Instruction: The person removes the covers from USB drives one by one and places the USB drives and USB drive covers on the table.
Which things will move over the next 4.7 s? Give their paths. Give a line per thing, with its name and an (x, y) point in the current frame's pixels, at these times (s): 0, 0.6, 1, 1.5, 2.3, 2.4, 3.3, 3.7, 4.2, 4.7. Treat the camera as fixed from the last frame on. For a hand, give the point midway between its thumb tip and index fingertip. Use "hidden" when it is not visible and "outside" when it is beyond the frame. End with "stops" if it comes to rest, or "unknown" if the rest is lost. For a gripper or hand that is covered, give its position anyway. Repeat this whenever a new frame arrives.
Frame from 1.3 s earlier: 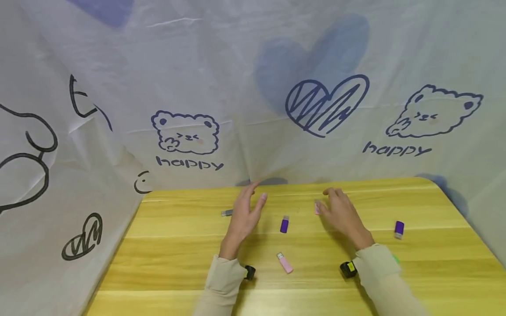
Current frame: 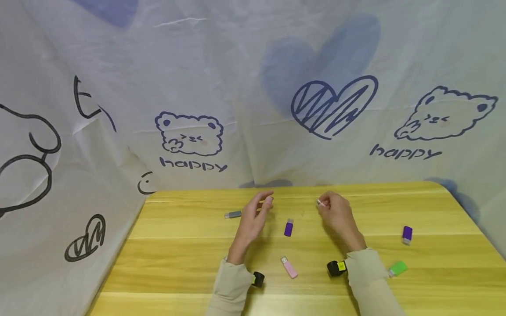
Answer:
pink USB drive: (321, 204) (312, 203) (304, 205) (293, 209) (292, 210) (292, 211) (305, 206) (304, 202) stops
clear USB drive cover: (318, 201) (308, 201) (299, 202) (288, 206) (286, 208) (283, 206) (277, 204) stops
left hand: (269, 193) (275, 195) (280, 200) (284, 201) (283, 202) (279, 200) (273, 200) stops
right hand: (314, 200) (306, 199) (298, 201) (288, 205) (287, 207) (288, 207) (300, 203) (300, 195) stops

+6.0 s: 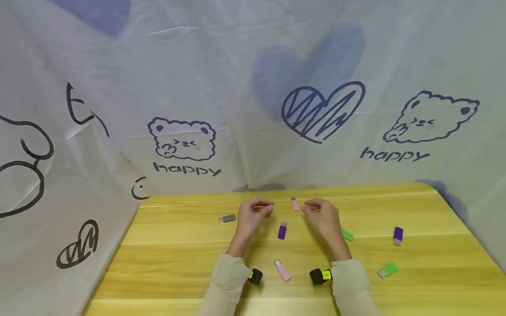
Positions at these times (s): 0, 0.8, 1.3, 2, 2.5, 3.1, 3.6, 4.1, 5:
clear USB drive cover: (273, 205) (284, 204) (286, 209) (285, 209) (285, 209) (285, 209) (285, 209) (285, 209) hidden
purple USB drive: (282, 231) (282, 231) (282, 231) (282, 231) (282, 231) (283, 228) (284, 228) (284, 227) (280, 210)
clear USB drive cover: (284, 224) (284, 224) (284, 224) (284, 224) (284, 224) (284, 222) (284, 223) (279, 225) (277, 207)
left hand: (270, 203) (280, 202) (284, 204) (273, 197) (263, 199) (258, 203) (257, 203) (258, 202) (262, 202)
right hand: (299, 203) (306, 208) (305, 210) (303, 209) (286, 214) (277, 221) (279, 224) (281, 225) (277, 208)

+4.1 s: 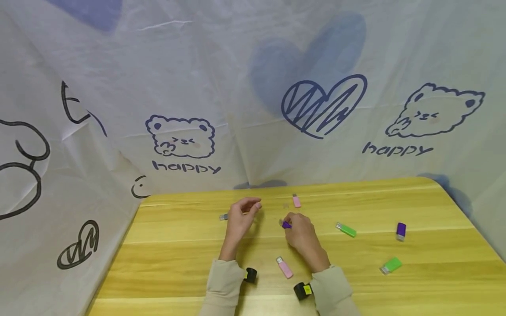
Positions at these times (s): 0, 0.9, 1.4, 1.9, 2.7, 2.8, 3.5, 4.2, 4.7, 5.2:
purple USB drive: (285, 225) (281, 208) (279, 208) (279, 210) (277, 209) (277, 209) (278, 209) (289, 210) (279, 203) (273, 204)
clear USB drive cover: (281, 222) (278, 204) (276, 205) (275, 207) (273, 207) (273, 207) (272, 206) (257, 201) stops
left hand: (258, 200) (263, 199) (272, 200) (273, 202) (271, 201) (271, 201) (269, 199) (253, 196) stops
right hand: (282, 222) (278, 205) (277, 206) (277, 207) (275, 208) (275, 208) (276, 209) (285, 205) (277, 198) (270, 198)

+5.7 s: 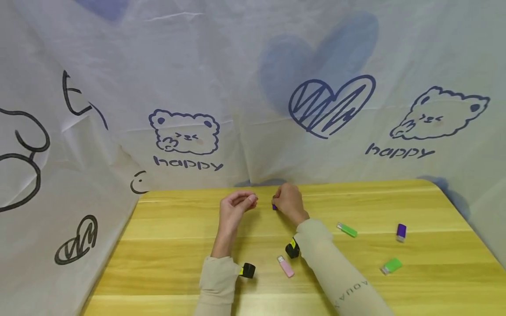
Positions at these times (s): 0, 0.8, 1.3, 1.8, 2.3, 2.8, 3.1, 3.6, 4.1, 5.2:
clear USB drive cover: (256, 198) (255, 202) (264, 204) (265, 204) (266, 207) (265, 208) (265, 208) hidden hidden hidden
green USB drive: (348, 230) (348, 230) (348, 230) (348, 230) (348, 230) (348, 230) (348, 230) (348, 230) (345, 228) (337, 218)
clear USB drive cover: (340, 226) (340, 226) (340, 226) (340, 226) (340, 226) (340, 226) (340, 226) (340, 226) (340, 226) (331, 216)
left hand: (252, 193) (252, 197) (262, 201) (263, 200) (264, 202) (263, 200) (263, 198) (269, 203) (272, 206) (275, 207)
right hand: (272, 199) (277, 199) (295, 206) (327, 212) (351, 212) (353, 213) (350, 213) (346, 218) (340, 223) (329, 216)

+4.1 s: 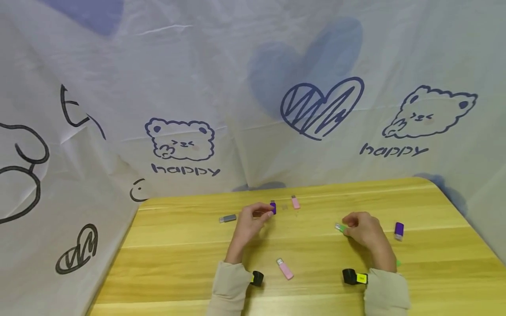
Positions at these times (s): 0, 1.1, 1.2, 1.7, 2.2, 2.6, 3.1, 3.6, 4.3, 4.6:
green USB drive: (342, 228) (333, 219) (332, 218) (317, 211) (301, 210) (290, 214) (288, 215) stops
clear USB drive cover: (338, 226) (328, 216) (326, 215) (312, 208) (296, 208) (284, 211) (283, 213) stops
left hand: (270, 208) (272, 209) (273, 209) (273, 210) stops
right hand: (337, 223) (326, 217) (325, 216) (312, 208) (297, 208) (287, 211) (284, 213) stops

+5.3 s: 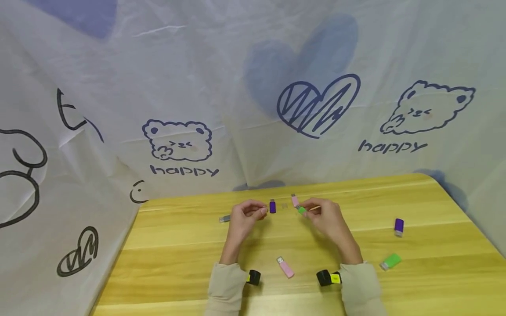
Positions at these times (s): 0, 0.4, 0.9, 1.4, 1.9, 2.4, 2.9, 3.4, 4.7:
green USB drive: (301, 210) (313, 197) (313, 196) (315, 198) stops
clear USB drive cover: (266, 209) (260, 208) (260, 208) (262, 208) (267, 208) (292, 200) (306, 198) (310, 203) (308, 203)
left hand: (264, 205) (258, 204) (256, 204) (258, 205) (264, 205) (288, 197) (301, 195) (307, 199) (286, 191)
right hand: (299, 207) (307, 195) (307, 191) (311, 193) (316, 190) (330, 196) (340, 200) (346, 203) (334, 201)

